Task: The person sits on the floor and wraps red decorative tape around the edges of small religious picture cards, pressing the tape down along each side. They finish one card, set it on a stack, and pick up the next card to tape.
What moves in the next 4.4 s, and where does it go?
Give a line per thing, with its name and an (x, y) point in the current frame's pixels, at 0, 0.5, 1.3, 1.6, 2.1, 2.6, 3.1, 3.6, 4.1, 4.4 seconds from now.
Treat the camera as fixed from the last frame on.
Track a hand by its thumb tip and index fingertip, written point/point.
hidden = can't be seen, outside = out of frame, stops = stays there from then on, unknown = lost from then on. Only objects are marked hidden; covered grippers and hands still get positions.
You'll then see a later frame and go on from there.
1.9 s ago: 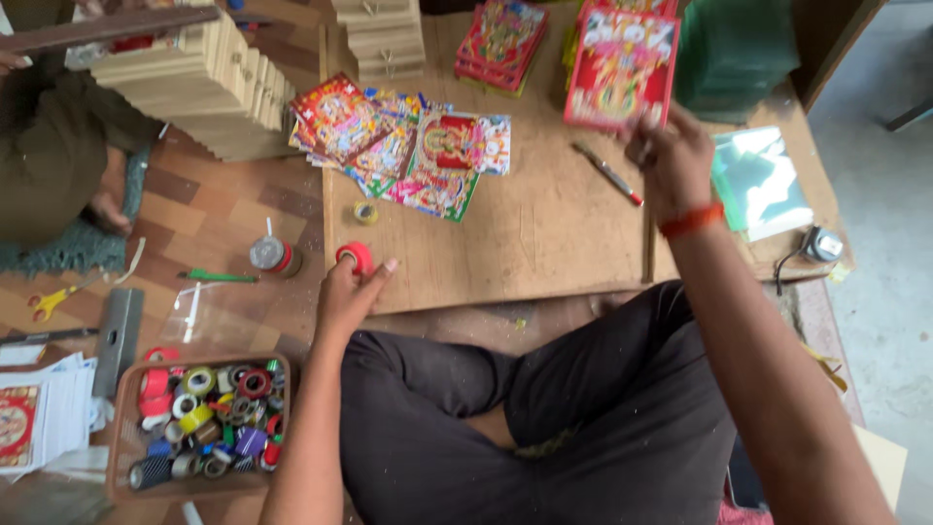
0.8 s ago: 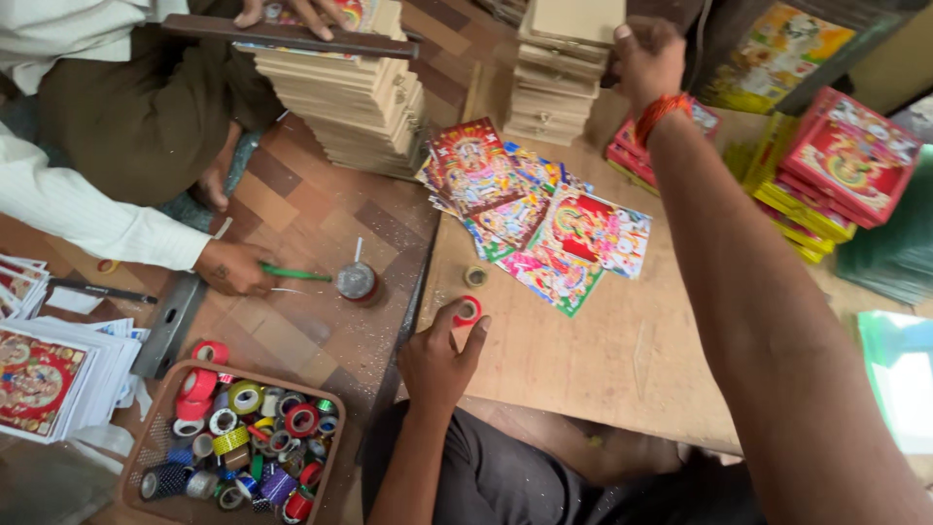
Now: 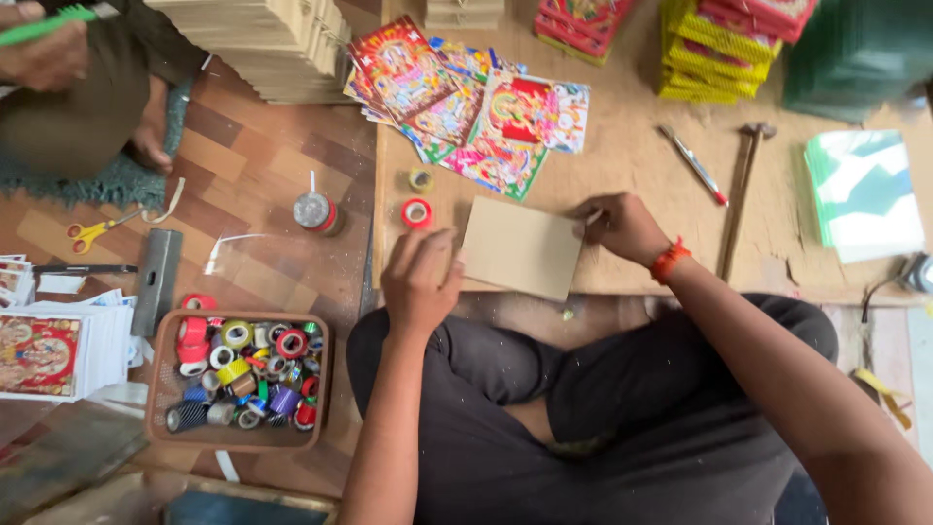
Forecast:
beige backing board: (522, 249) (544, 262) (544, 262) (544, 262) (544, 262) hidden hidden hidden hidden hidden
red goddess picture card: (536, 112) (536, 112) (534, 125) (555, 92) (545, 236) (542, 265) stops
left hand: (462, 254)/(450, 229) (520, 301)/(512, 261) (466, 237)/(456, 212) (464, 254)/(455, 231) (502, 312)/(476, 263) (515, 329)/(510, 308) (517, 323)/(510, 299) (520, 321)/(510, 294) (523, 309)/(508, 282) (514, 303)/(503, 275)
right hand: (584, 226)/(570, 208) (635, 193)/(628, 165) (508, 79)/(499, 45) (545, 26)/(549, 17) (590, 271)/(595, 283) (606, 334)/(604, 310) (612, 320)/(609, 302) (614, 320)/(618, 282) (624, 306)/(626, 251) (620, 311)/(619, 252)

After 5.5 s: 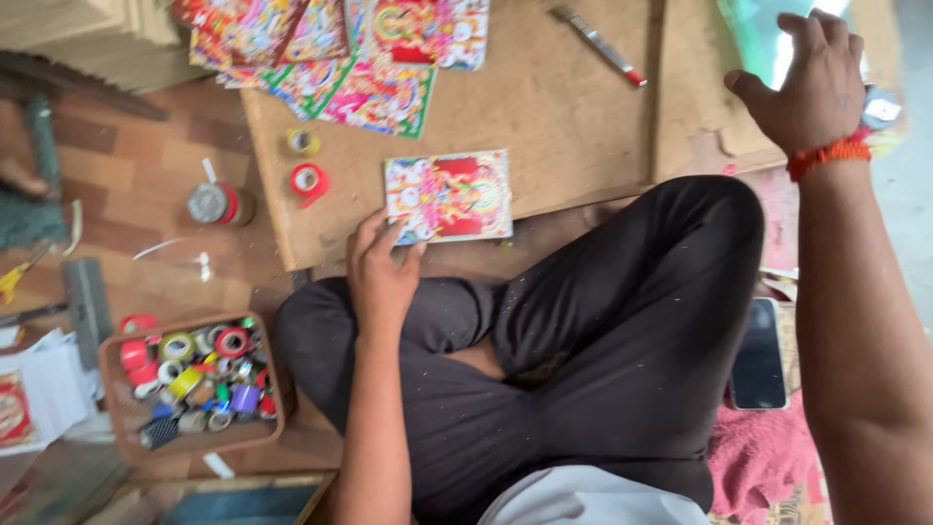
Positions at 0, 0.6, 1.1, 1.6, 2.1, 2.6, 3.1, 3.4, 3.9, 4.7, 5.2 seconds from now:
clear glass pane: (780, 36) (786, 41) (713, 59) (634, 78) (445, 197) (447, 196) (449, 197) (451, 197) (451, 195) (443, 198) (453, 199)
left hand: (418, 246)/(400, 222) (421, 247)/(400, 220) (386, 252)/(372, 226) (339, 251)/(321, 221) (380, 258)/(362, 224) (396, 251)/(384, 221) (405, 243)/(389, 217) (398, 235)/(386, 214) (410, 235)/(390, 213) (408, 236)/(377, 220) (323, 181)/(300, 174)
right hand: (721, 89)/(776, 33) (735, 111)/(789, 62) unknown

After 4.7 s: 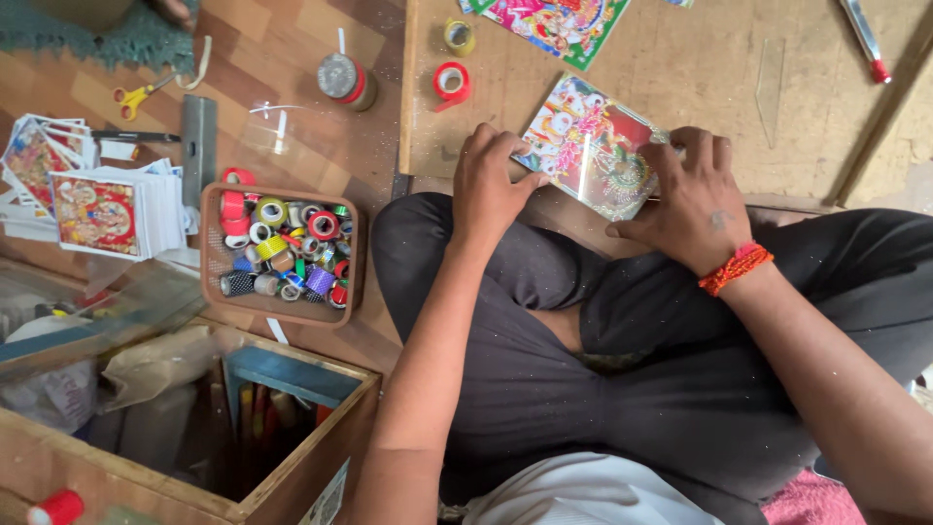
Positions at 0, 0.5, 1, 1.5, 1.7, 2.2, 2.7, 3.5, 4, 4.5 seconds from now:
red dotted tape roll: (452, 80) (457, 84) (639, 254) (636, 275) (641, 267) (637, 253) (631, 256) (634, 246) (644, 227) (623, 237)
left hand: (544, 177)/(521, 150) (478, 89)/(462, 74) (658, 281)/(646, 208) (573, 222)/(560, 224) (516, 167)/(502, 172) (519, 153)/(506, 157) (517, 155)/(503, 159) stops
right hand: (614, 233)/(649, 148) (710, 208)/(764, 162) (654, 272)/(659, 256) (640, 287)/(648, 270) (647, 280)/(656, 262) (648, 267)/(647, 237) (642, 270)/(632, 240) (649, 262)/(633, 229) (647, 264)/(634, 230) (629, 223)/(614, 188)

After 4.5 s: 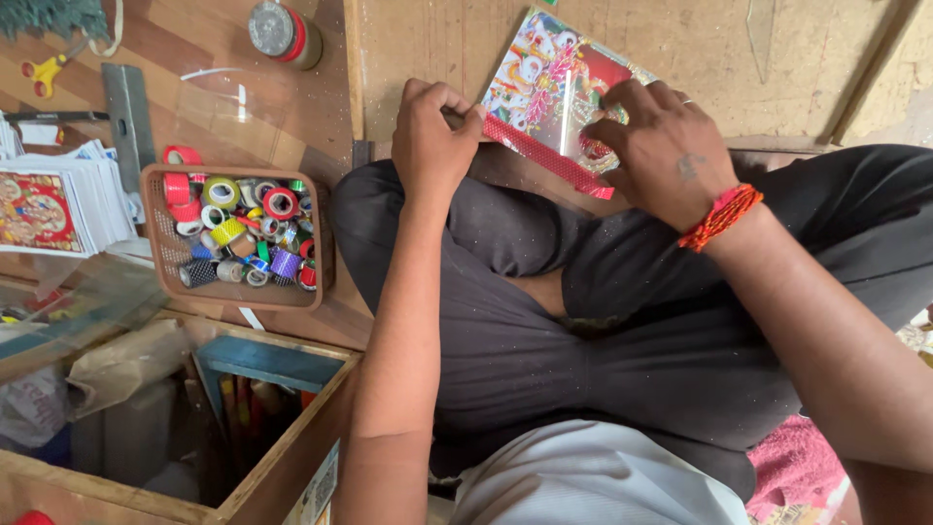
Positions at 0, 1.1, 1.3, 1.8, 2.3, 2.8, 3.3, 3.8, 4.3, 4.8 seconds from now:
red dotted tape roll: (604, 190) (609, 192) (613, 196) (629, 208) hidden hidden hidden (601, 203) (740, 161) (710, 241)
red goddess picture card: (566, 99) (567, 103) (568, 103) (573, 124) (570, 113) (561, 115) (579, 118) (560, 120) (614, 139) hidden
clear glass pane: (566, 99) (567, 103) (568, 103) (573, 124) (570, 113) (561, 115) (579, 118) (560, 120) (614, 139) hidden
left hand: (479, 110)/(460, 113) (454, 103)/(388, 23) (495, 111)/(482, 69) (510, 163)/(497, 114) (493, 150)/(488, 107) (463, 145)/(476, 113) (440, 156)/(459, 140) (445, 161)/(470, 125) (487, 178)/(493, 152) (697, 278)/(629, 226)
right hand: (608, 176)/(591, 137) (622, 176)/(596, 141) (619, 181)/(597, 142) (605, 185)/(605, 158) (592, 187)/(589, 148) (581, 194)/(552, 134) (465, 140)/(460, 73) (551, 184)/(532, 185) (609, 183)/(618, 169) (700, 306)/(733, 288)

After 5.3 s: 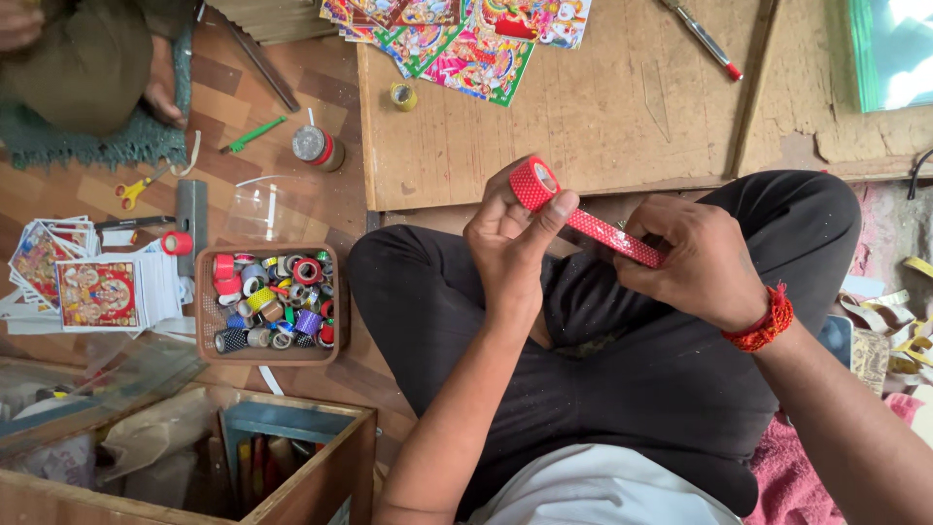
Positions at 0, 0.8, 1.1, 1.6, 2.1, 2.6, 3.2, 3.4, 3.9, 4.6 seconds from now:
red dotted tape roll: (534, 182) (524, 273) (490, 335) (469, 519) outside outside (295, 280) (295, 283) (336, 285) (429, 232)
beige backing board: (605, 244) (616, 254) (608, 280) (592, 410) outside (424, 507) (400, 240) (392, 243) (446, 262) (542, 249)
small shiny metal hanger: hidden hidden (610, 224) (610, 224) (610, 224) (610, 224) (610, 224) (610, 224) (572, 182) (541, 143)
left hand: (565, 204)/(542, 172) (555, 274)/(537, 242) (549, 308)/(497, 304) (532, 463)/(486, 431) outside outside/(214, 504) (379, 272)/(285, 236) (370, 275)/(285, 232) (402, 283)/(334, 234) (477, 243)/(446, 201)
right hand: (624, 262)/(636, 242) (644, 296)/(660, 282) (626, 314)/(642, 311) (620, 432)/(626, 447) outside (619, 299)/(605, 268) (602, 222)/(600, 214) (590, 228)/(595, 228) (554, 169)/(550, 162) (587, 272)/(586, 250)

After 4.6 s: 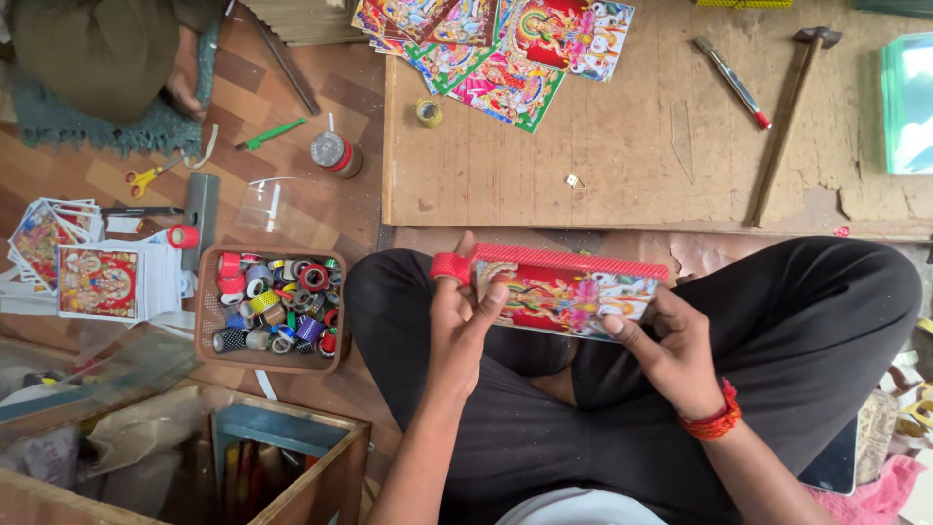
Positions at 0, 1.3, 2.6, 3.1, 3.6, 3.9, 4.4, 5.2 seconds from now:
red dotted tape roll: (450, 268) (414, 300) (402, 310) (388, 316) (426, 310) (416, 303) (259, 296) hidden
beige backing board: (566, 296) (569, 347) (556, 375) (550, 374) (590, 358) (639, 343) (665, 97) (658, 80)
red goddess picture card: (566, 300) (557, 341) (542, 363) (537, 363) (569, 348) (566, 332) (409, 251) (317, 207)
clear glass pane: (566, 300) (557, 341) (542, 363) (537, 363) (569, 348) (566, 332) (414, 258) (321, 209)
left hand: (501, 287)/(470, 235) (489, 307)/(398, 260) (476, 320)/(392, 271) (465, 321)/(378, 278) (501, 318)/(421, 273) (492, 307)/(406, 267) (349, 268)/(232, 257) (277, 228)/(175, 216)
right hand: (610, 322)/(610, 299) (601, 362)/(598, 330) (605, 381)/(593, 371) (592, 380)/(594, 370) (629, 353)/(640, 324) (650, 328)/(664, 313) (700, 97)/(730, 69) outside

